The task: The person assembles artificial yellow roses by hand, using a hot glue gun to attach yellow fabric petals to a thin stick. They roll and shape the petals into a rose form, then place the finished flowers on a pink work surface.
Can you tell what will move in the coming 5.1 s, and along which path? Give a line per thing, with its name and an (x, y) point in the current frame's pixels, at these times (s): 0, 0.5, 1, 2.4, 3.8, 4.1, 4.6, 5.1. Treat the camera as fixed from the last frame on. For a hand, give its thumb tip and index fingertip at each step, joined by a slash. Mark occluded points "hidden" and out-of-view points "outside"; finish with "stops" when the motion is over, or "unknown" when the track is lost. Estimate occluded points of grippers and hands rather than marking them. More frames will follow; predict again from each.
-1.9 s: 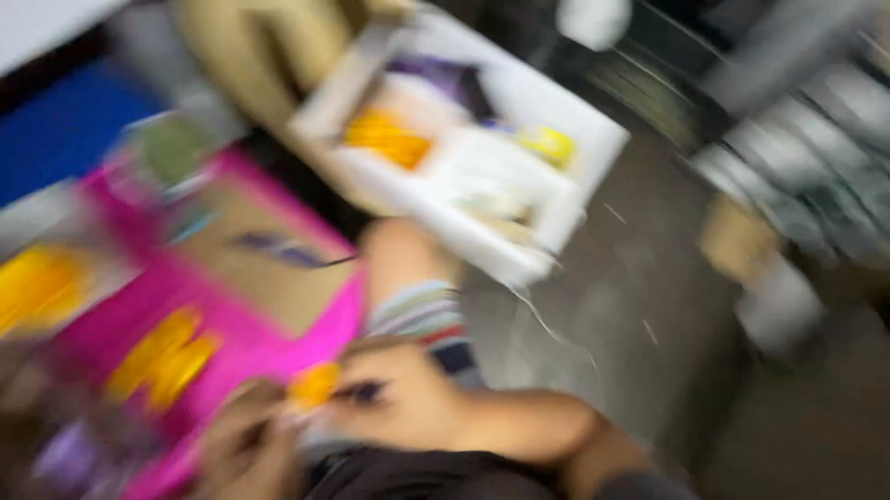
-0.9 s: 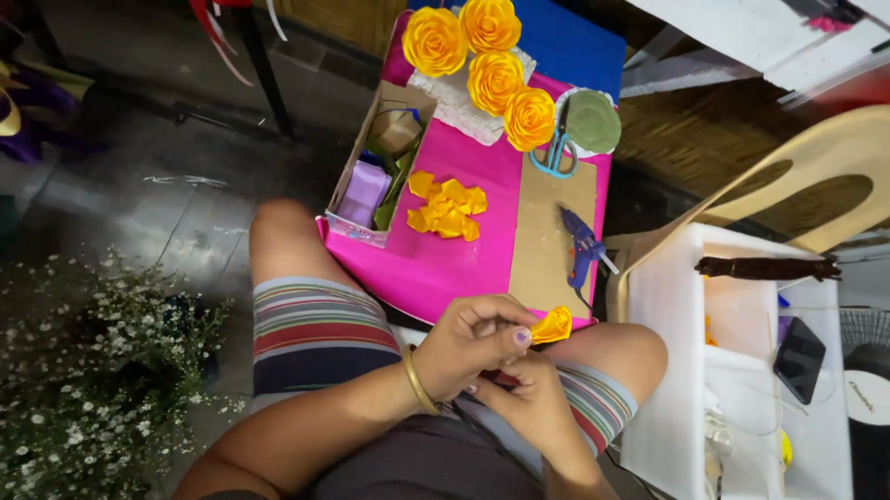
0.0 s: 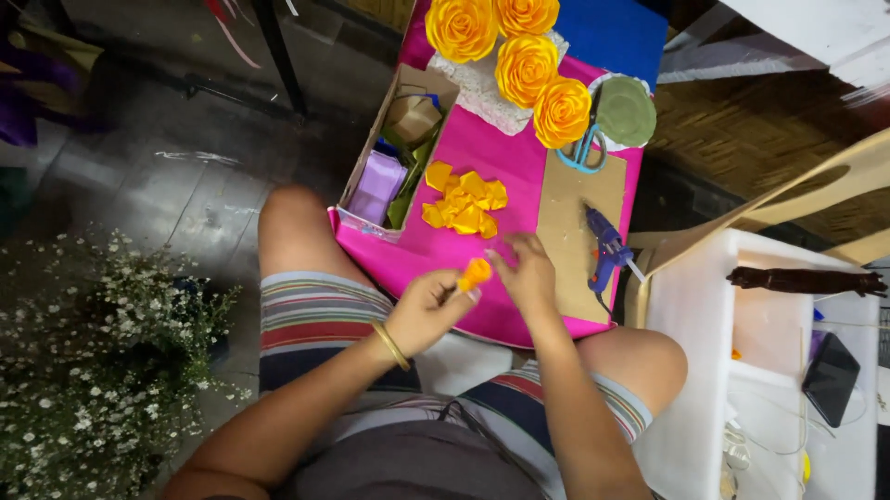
yellow fabric rosebud on a stick: (476, 274) (472, 245) (476, 240) (478, 237) (483, 246) (493, 253) (519, 278) (536, 296)
yellow fabric petal: (487, 225) (505, 245) (506, 268) (527, 254) (530, 269) (536, 286) (552, 318) (584, 315)
blue hot glue gun: (606, 246) (606, 246) (606, 246) (593, 332) (636, 296) (610, 239) (611, 249) (611, 249)
left hand: (472, 293)/(472, 298) (481, 275)/(474, 265) (491, 269)/(494, 255) (507, 261)/(511, 257) (510, 273)/(513, 264) (518, 287)/(521, 277) (537, 317)/(537, 307) (521, 306)/(529, 304)
right hand: (491, 255)/(502, 241) (509, 247)/(502, 234) (576, 284)/(582, 286) (572, 341)/(578, 340) (618, 299)/(619, 301) (599, 246)/(601, 250) (582, 317)/(562, 304) (592, 325)/(580, 336)

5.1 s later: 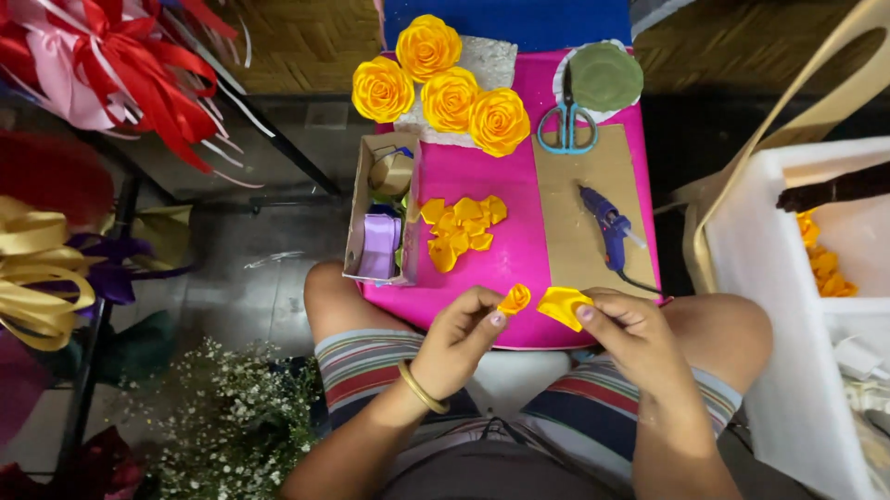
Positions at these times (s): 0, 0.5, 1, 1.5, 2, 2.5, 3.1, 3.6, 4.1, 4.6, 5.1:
yellow fabric rosebud on a stick: (515, 300) (521, 308) (522, 310) (521, 304) (532, 310) (541, 307) (542, 307) (535, 303) (536, 307) (535, 308) (532, 316)
yellow fabric petal: (563, 306) (558, 313) (553, 315) (550, 313) (553, 319) (552, 317) (550, 317) (542, 318) hidden hidden hidden
left hand: (501, 315)/(512, 309) (509, 326)/(512, 306) (509, 329)/(514, 314) (508, 324)/(512, 311) (519, 329)/(515, 313) (521, 323)/(520, 312) (520, 320)/(520, 312) (516, 318)/(512, 305) (523, 326)/(517, 308) (520, 330)/(519, 317) (517, 336)/(513, 325)
right hand: (581, 312)/(573, 326) (564, 315)/(555, 330) (557, 317)/(544, 326) (562, 323)/(546, 332) (556, 334)/(547, 349) (551, 331)/(538, 335) (544, 334)/(527, 326) (541, 336)/(525, 338) (537, 333)/(525, 330) (531, 331)/(523, 322) (521, 340)/(513, 333)

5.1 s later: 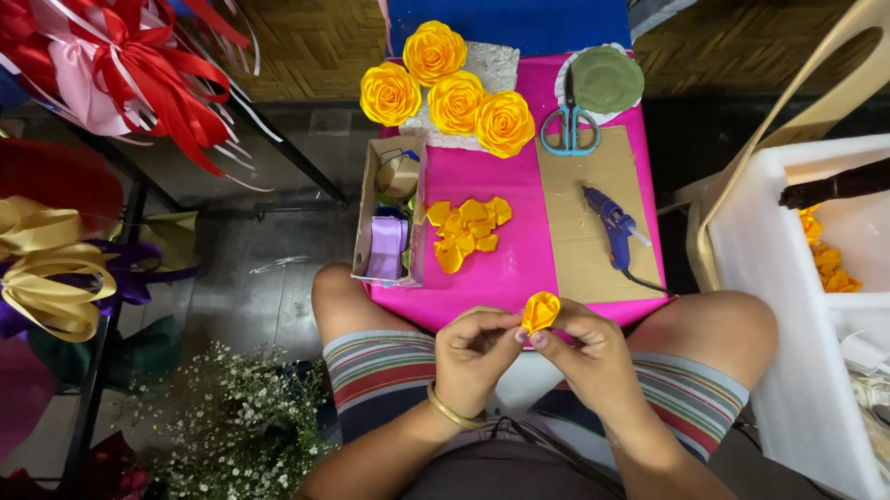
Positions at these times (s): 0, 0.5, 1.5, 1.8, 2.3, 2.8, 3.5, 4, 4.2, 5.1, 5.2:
yellow fabric rosebud on a stick: (540, 311) (544, 316) (542, 331) (531, 340) (545, 338) (549, 341) (550, 347) stops
left hand: (525, 331)/(521, 320) (529, 335)/(527, 324) (516, 341)/(519, 320) (517, 341)/(520, 329) (520, 349)/(522, 335) (535, 366)/(532, 361) stops
right hand: (529, 335)/(521, 328) (529, 340)/(528, 331) (526, 350)/(529, 342) (516, 359)/(513, 347) (528, 354)/(533, 350) (535, 358)/(533, 356) stops

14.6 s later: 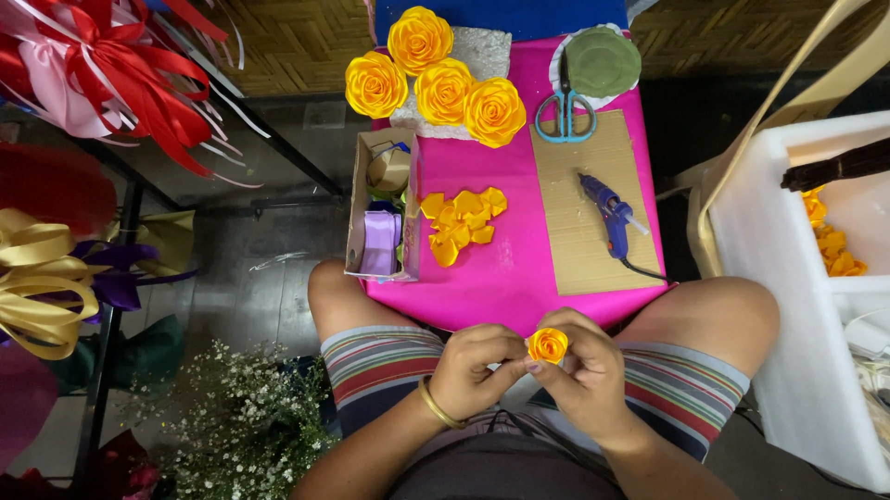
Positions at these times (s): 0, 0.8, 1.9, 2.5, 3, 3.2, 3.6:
yellow fabric rosebud on a stick: (547, 346) (546, 345) (546, 346) (546, 347) (547, 346) (538, 328) (515, 309)
left hand: (536, 363)/(526, 360) (536, 362)/(524, 361) (536, 363)/(528, 360) (536, 365)/(528, 361) (537, 366)/(528, 364) (526, 356)/(522, 352) (501, 344)/(499, 341)
right hand: (531, 359)/(533, 356) (529, 356)/(537, 354) (530, 358)/(536, 355) (530, 360)/(536, 357) (532, 359)/(535, 359) (526, 382)/(527, 307) (503, 357)/(498, 347)

